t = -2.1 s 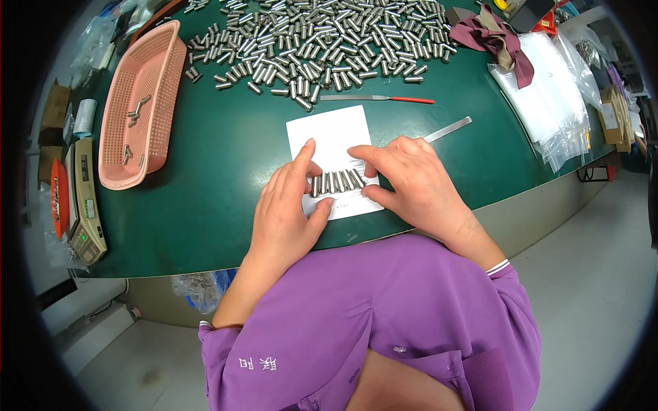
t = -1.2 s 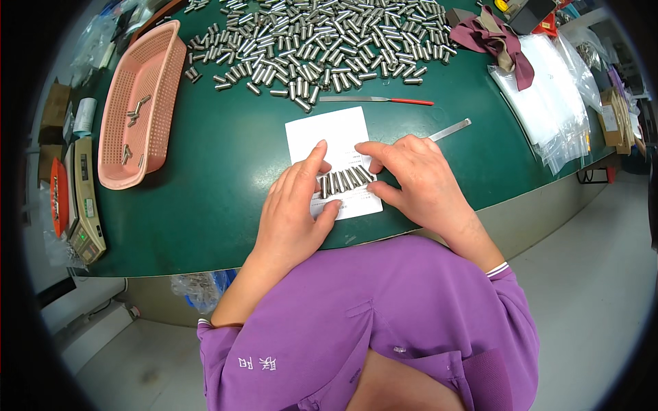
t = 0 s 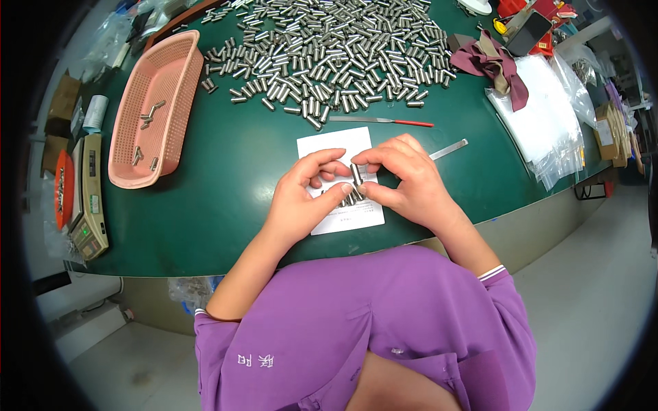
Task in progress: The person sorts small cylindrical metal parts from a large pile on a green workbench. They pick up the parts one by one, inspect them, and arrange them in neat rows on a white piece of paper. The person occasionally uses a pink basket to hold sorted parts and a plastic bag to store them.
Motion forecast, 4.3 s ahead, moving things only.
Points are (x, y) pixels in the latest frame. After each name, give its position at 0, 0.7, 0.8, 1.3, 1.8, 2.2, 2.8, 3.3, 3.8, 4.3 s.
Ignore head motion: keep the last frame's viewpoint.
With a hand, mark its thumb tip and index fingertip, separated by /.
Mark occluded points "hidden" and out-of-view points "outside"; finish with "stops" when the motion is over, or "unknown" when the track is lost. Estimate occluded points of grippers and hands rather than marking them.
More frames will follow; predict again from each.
red-handled metal file: (380, 120) (388, 121) (388, 109) (339, 160) (375, 134) (348, 151) (345, 155) (356, 147) (373, 129) (356, 156)
small steel cylinder: (357, 175) (339, 163) (337, 162) (333, 163) (327, 159) (330, 162) (328, 162) (328, 162) (324, 160) (325, 165)
left hand: (342, 189)/(340, 154) (338, 174)/(338, 152) (336, 174)/(337, 152) (333, 173)/(333, 151) (326, 170)/(327, 146) (328, 171)/(329, 149) (330, 171)/(326, 149) (327, 170)/(328, 148) (328, 171)/(324, 146) (331, 176)/(322, 152)
right hand: (367, 185)/(360, 164) (408, 120)/(408, 114) (408, 118)/(408, 114) (349, 159)/(355, 159) (382, 132)/(386, 139) (356, 148)/(361, 152) (356, 152)/(362, 153) (363, 146)/(370, 147) (375, 126)/(377, 132) (363, 154)/(366, 155)

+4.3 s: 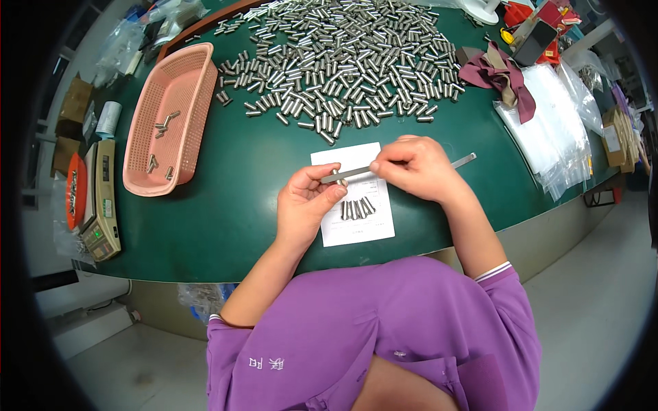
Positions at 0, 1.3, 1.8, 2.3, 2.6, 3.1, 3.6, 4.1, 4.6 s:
red-handled metal file: (368, 170) (407, 140) stops
small steel cylinder: (338, 179) (323, 225) (335, 225) hidden hidden hidden hidden hidden hidden
left hand: (343, 189)/(335, 165) (332, 231)/(333, 201) (330, 237)/(337, 201) (333, 222)/(335, 180) (345, 222)/(348, 177) (351, 216)/(355, 173) (339, 216)/(340, 182) (344, 210)/(344, 193) (349, 218)/(349, 193)
right hand: (375, 168)/(378, 168) (368, 218)/(362, 197) (367, 216)/(360, 190) (370, 210)/(361, 188) (388, 205)/(377, 179) (387, 201)/(376, 183) (379, 206)/(368, 186) (363, 208)/(360, 191) (363, 219)/(367, 205)

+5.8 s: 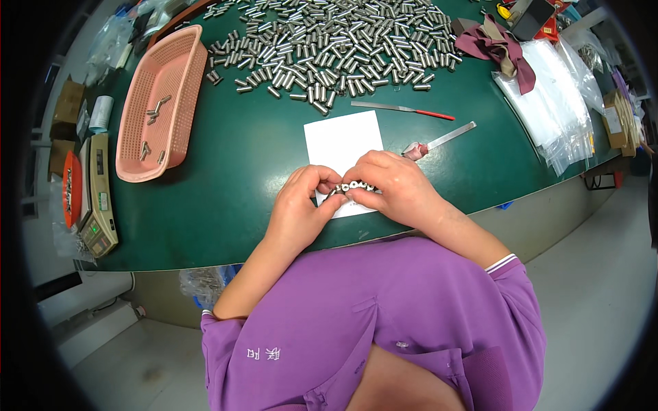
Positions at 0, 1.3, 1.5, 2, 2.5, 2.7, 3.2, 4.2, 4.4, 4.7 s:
first bunch of steel cylinders: (349, 187) (348, 190) (347, 189) (347, 184) (348, 184) (349, 183) (361, 171) (382, 119) (388, 119) (320, 168)
left hand: (342, 197)/(334, 182) (331, 202)/(330, 182) (338, 204)/(333, 181) (316, 189)/(315, 178) (295, 185)/(297, 173) (304, 184)/(304, 171) (264, 162)/(276, 158) (328, 178)/(323, 175) (260, 156)/(277, 155) (270, 166)/(284, 161)
right hand: (354, 195)/(352, 182) (354, 193)/(352, 184) (354, 194)/(351, 184) (352, 193)/(353, 182) (351, 194)/(353, 183) (352, 193)/(353, 181) (359, 179)/(358, 165) (381, 122)/(377, 112) (378, 129)/(375, 118) (325, 184)/(323, 168)

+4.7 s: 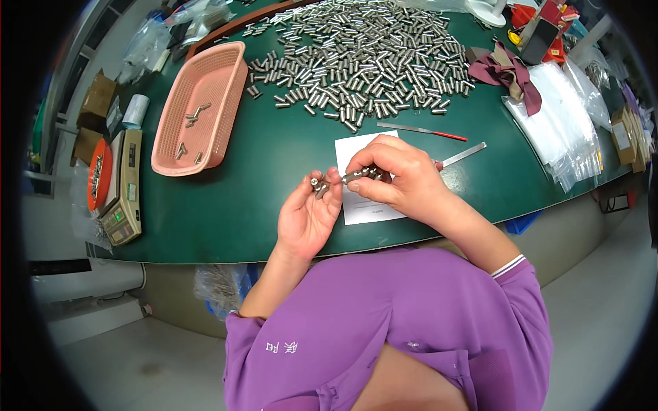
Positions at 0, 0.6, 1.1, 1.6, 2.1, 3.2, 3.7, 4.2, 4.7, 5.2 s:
first bunch of steel cylinders: (347, 179) (304, 199) (174, 154) (193, 120) stops
second bunch of steel cylinders: hidden hidden hidden hidden hidden (353, 151) (369, 178) (369, 178) (362, 179) (373, 178)
left hand: (302, 175)/(316, 171) (286, 180)/(294, 178) (149, 147)/(165, 138) (338, 140)/(340, 123) (347, 134)/(345, 130) (348, 156)/(345, 149) (353, 166)/(351, 150) (343, 143)/(341, 130) (344, 192)/(353, 162) (364, 194)/(364, 170)
right hand: (353, 190)/(351, 176) (350, 190)/(345, 162) (433, 154)/(432, 135) (388, 120)/(383, 109) (383, 124)/(373, 113) (394, 115)/(384, 103) (385, 123)/(381, 114) (392, 118)/(391, 110) (377, 191)/(366, 168) (389, 185)/(380, 162)

